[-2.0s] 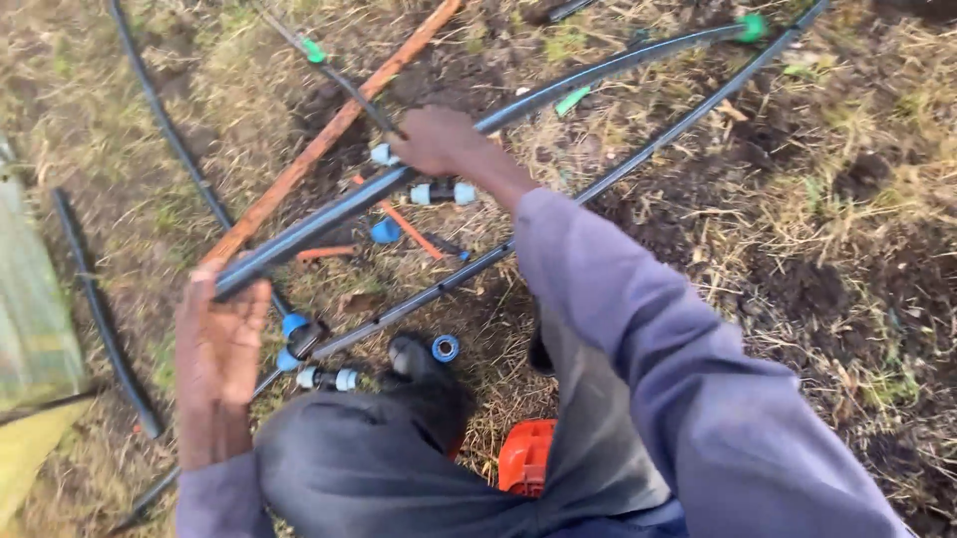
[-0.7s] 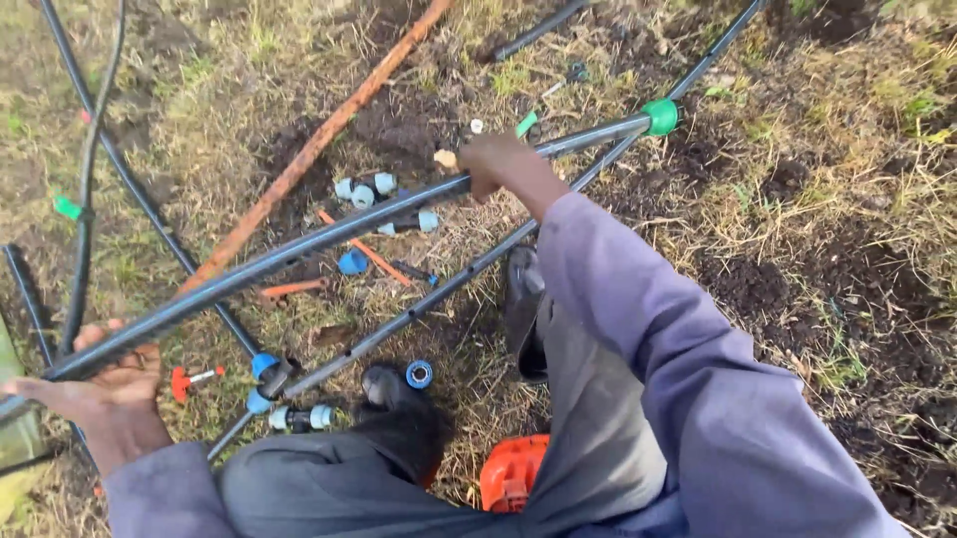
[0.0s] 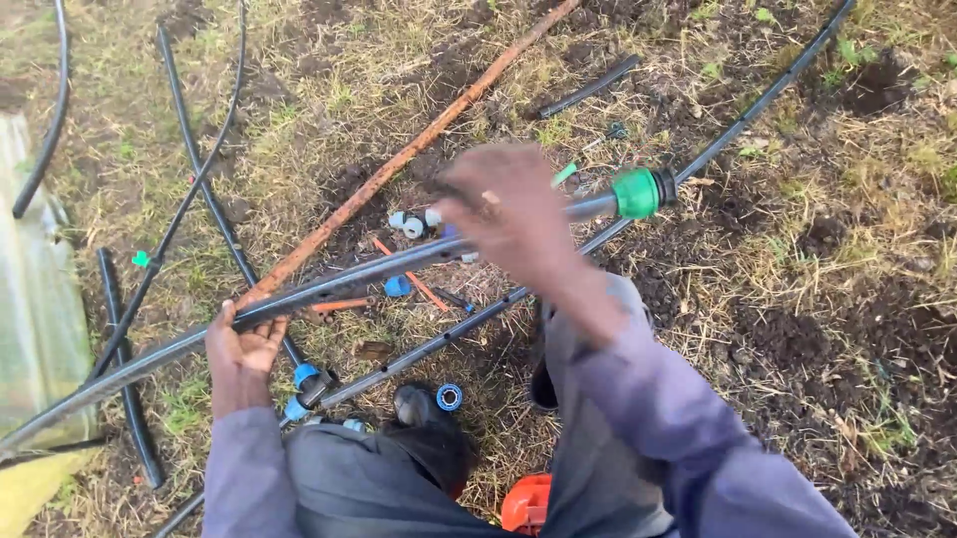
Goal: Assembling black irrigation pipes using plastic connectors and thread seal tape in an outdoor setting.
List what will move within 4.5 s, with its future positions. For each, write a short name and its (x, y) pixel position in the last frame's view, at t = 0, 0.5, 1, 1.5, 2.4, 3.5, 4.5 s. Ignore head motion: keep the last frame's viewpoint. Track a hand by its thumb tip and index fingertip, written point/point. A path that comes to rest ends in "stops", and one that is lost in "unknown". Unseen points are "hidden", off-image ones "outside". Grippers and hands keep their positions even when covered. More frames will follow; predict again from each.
black irrigation pipe with blue stripe: (307, 294) (323, 286) (347, 303) (381, 329) (484, 314) (402, 331) (419, 323)
green compression nut: (636, 193) (647, 177) (629, 216) (613, 265) stops
black threaded end cap: (664, 187) (678, 169) hidden hidden (638, 271) (650, 261) (647, 270)
left hand: (224, 305)/(243, 306) (229, 300)/(240, 305) (267, 316)/(196, 340) (591, 275)/(602, 223) (638, 315)/(658, 277) (621, 303)/(616, 252) (626, 293)/(621, 254)
right hand: (441, 196)/(444, 193) (702, 175)/(656, 194) (663, 181)/(656, 214) (628, 214)/(616, 250) (652, 263)/(624, 260) (667, 260)/(636, 256) (663, 295)/(625, 249)

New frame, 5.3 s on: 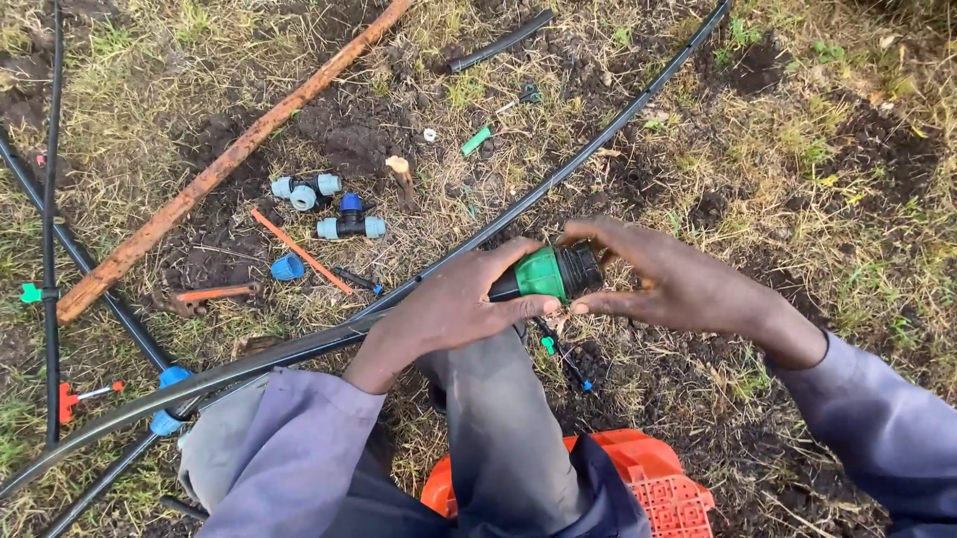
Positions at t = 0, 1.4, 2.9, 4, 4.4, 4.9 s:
green compression nut: (540, 275) (550, 275) (548, 272) (495, 282) stops
black threaded end cap: (579, 267) (611, 306) (601, 325) (557, 320) (607, 298) (603, 305)
left hand: (556, 310)/(547, 257) (566, 312)/(559, 243) (517, 311)/(486, 279) (517, 320)/(492, 246) (516, 317)/(494, 248) (520, 320)/(495, 259)
right hand: (581, 304)/(540, 234) (572, 295)/(559, 270) (580, 297)/(552, 250) (528, 294)/(530, 234) (568, 289)/(568, 237) (563, 294)/(562, 238)

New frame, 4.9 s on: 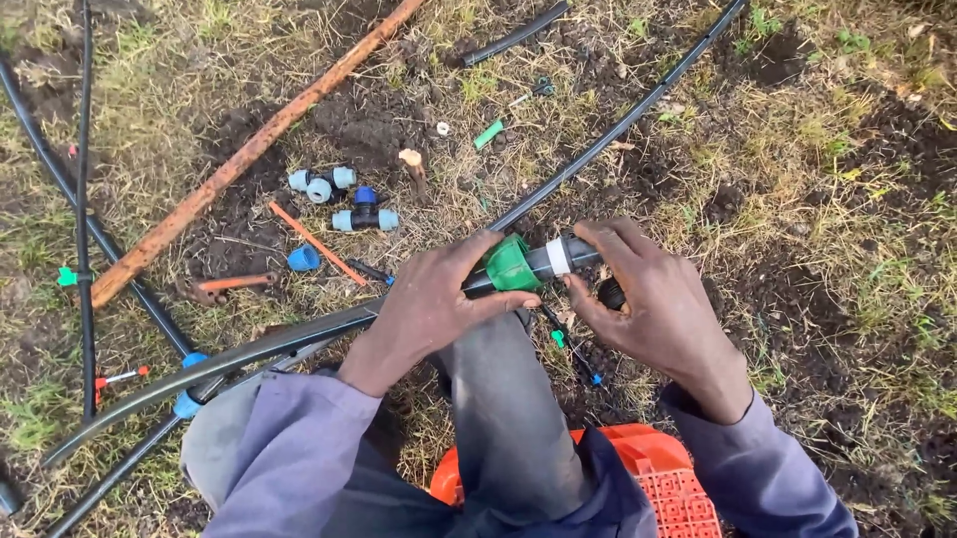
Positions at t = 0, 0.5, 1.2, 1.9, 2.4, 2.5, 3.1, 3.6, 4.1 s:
black irrigation pipe with blue stripe: (332, 326) (357, 321) (348, 322) (321, 328) (322, 336) (324, 333) (339, 326) (354, 323) (351, 322)
green compression nut: (510, 266) (527, 277) (511, 263) (512, 291) (510, 285) (513, 286) stops
black threaded end cap: (612, 293) (593, 301) (590, 302) hidden hidden hidden hidden hidden hidden
left hand: (530, 306)/(507, 247) (570, 285)/(577, 242) (555, 283)/(551, 256) (558, 251)/(546, 251) (564, 256)/(556, 244) (567, 254)/(559, 243) (593, 248)/(574, 243) (589, 241)/(564, 247) (573, 250)/(570, 245)
right hand: (572, 281)/(573, 227) (579, 283)/(580, 241) (571, 288)/(568, 238) (565, 283)/(566, 245) (571, 281)/(568, 249) (575, 282)/(569, 247) (588, 282)/(580, 239) (579, 283)/(590, 225) (581, 276)/(584, 226)

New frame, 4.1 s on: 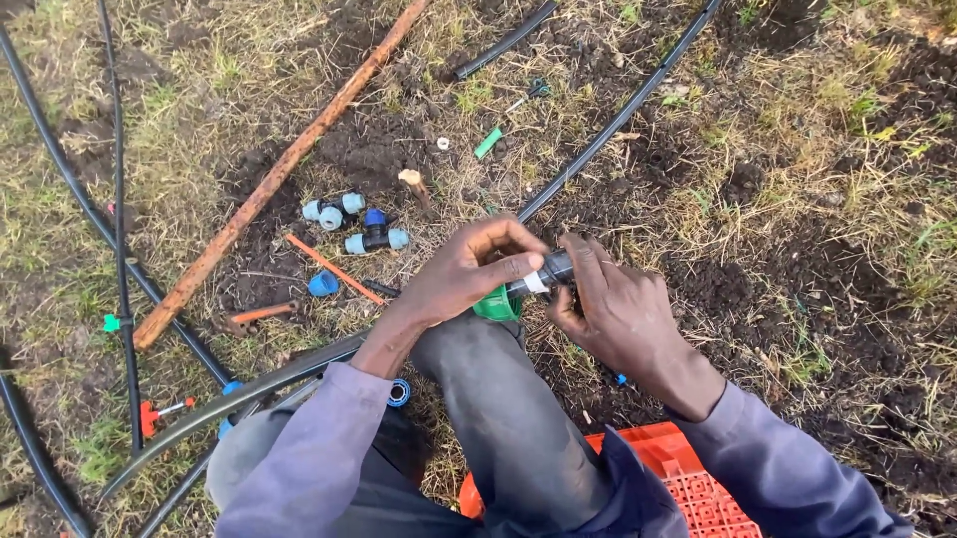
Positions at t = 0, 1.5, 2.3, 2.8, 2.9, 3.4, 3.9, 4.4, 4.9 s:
black irrigation pipe with blue stripe: (332, 354) (312, 367) (315, 364) (315, 361) (321, 359) (356, 348) (355, 354) (343, 353) (330, 366)
left hand: (541, 262)/(541, 256) (540, 255)/(526, 253) (538, 261)/(535, 257) (548, 266)/(547, 254) (549, 266)/(549, 254) (572, 261)/(567, 242) (560, 274)/(563, 252) (586, 262)/(584, 258) (580, 258)/(569, 266)
right hand: (560, 285)/(557, 234) (563, 288)/(558, 233) (561, 285)/(557, 246) (565, 285)/(560, 249) (564, 282)/(562, 245) (571, 286)/(572, 237) (559, 298)/(577, 242) (579, 286)/(567, 245) (592, 293)/(580, 287)

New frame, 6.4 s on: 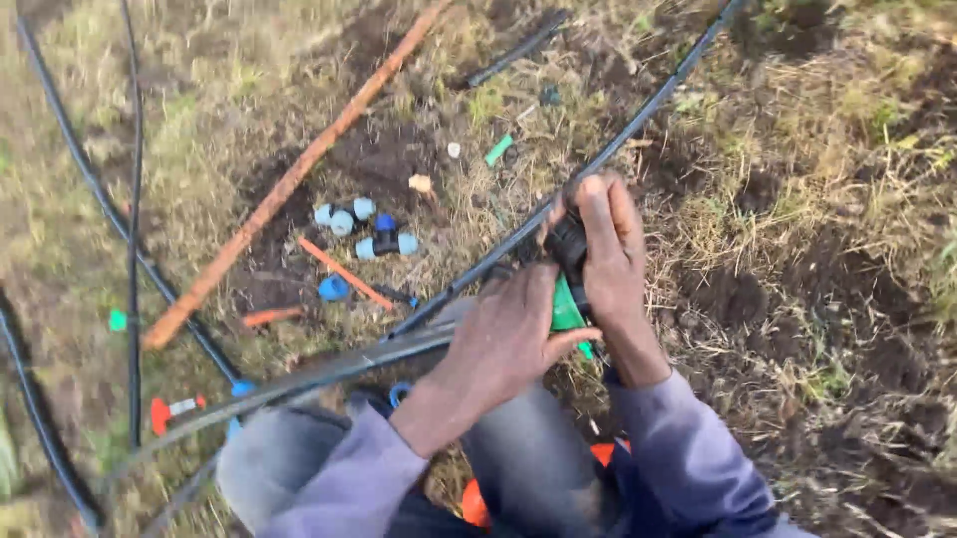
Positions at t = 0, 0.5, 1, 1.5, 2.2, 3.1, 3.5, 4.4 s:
black irrigation pipe with blue stripe: (359, 362) (351, 358) (354, 355) (345, 361) (318, 352) (318, 352) (318, 352) (314, 342)
green compression nut: (565, 306) (539, 309) (543, 305) (512, 317) (488, 300) (488, 300) (488, 300) (482, 285)
black threaded end cap: (567, 242) (661, 216) (561, 246) (600, 273) (535, 241) (425, 254) (426, 255) (467, 240)
white plastic grip ring: hidden hidden hidden (540, 305) (518, 287) (518, 287) (518, 287) (511, 271)
left hand: (596, 334)/(551, 270) (564, 347)/(551, 269) (568, 340)/(545, 280) (526, 356)/(514, 283) (387, 277)/(402, 252) (406, 250)/(407, 251) (417, 250)/(410, 245) (410, 305)/(414, 298)
right hand: (590, 182)/(569, 209) (726, 157)/(704, 160) (589, 177)/(564, 199) (620, 223)/(609, 239) (514, 198)/(503, 206) (426, 186)/(387, 223) (427, 197)/(392, 219) (446, 205)/(447, 218)

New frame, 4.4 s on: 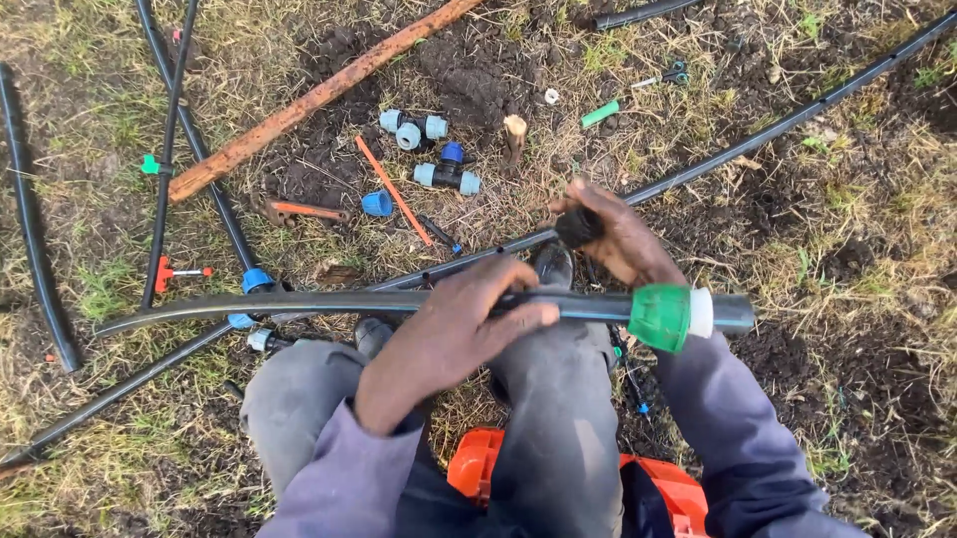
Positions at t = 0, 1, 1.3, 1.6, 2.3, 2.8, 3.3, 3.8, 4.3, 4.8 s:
black irrigation pipe with blue stripe: (411, 302) (340, 281) (384, 294) (416, 309) (384, 316) (401, 317) (403, 317) (393, 311) (406, 290) (430, 215)
green compression nut: (659, 317) (647, 294) (644, 288) (670, 332) (662, 335) (662, 333) (678, 336) (948, 321) (694, 321) hidden
black threaded end cap: (579, 226) (530, 197) stops
white plastic grip ring: (700, 312) (685, 290) (682, 285) (716, 330) (706, 325) (888, 319) (759, 288) hidden hidden hidden
left hand: (555, 307)/(538, 289) (515, 286)/(520, 285) (513, 302)/(521, 287) (548, 347)/(538, 314) (577, 346)/(549, 305) (580, 350)/(542, 314) (592, 348)/(562, 304) (582, 349)/(555, 303) (558, 309)/(530, 272) (403, 235)/(378, 197)
right hand: (578, 182)/(562, 192) (516, 204)/(527, 185) (546, 193)/(558, 190) (736, 249)/(737, 255) (706, 353)/(677, 300) (934, 316)/(863, 298) (701, 369)/(694, 302) (901, 373)/(918, 356) (664, 328)/(670, 308) (524, 229)/(539, 225)

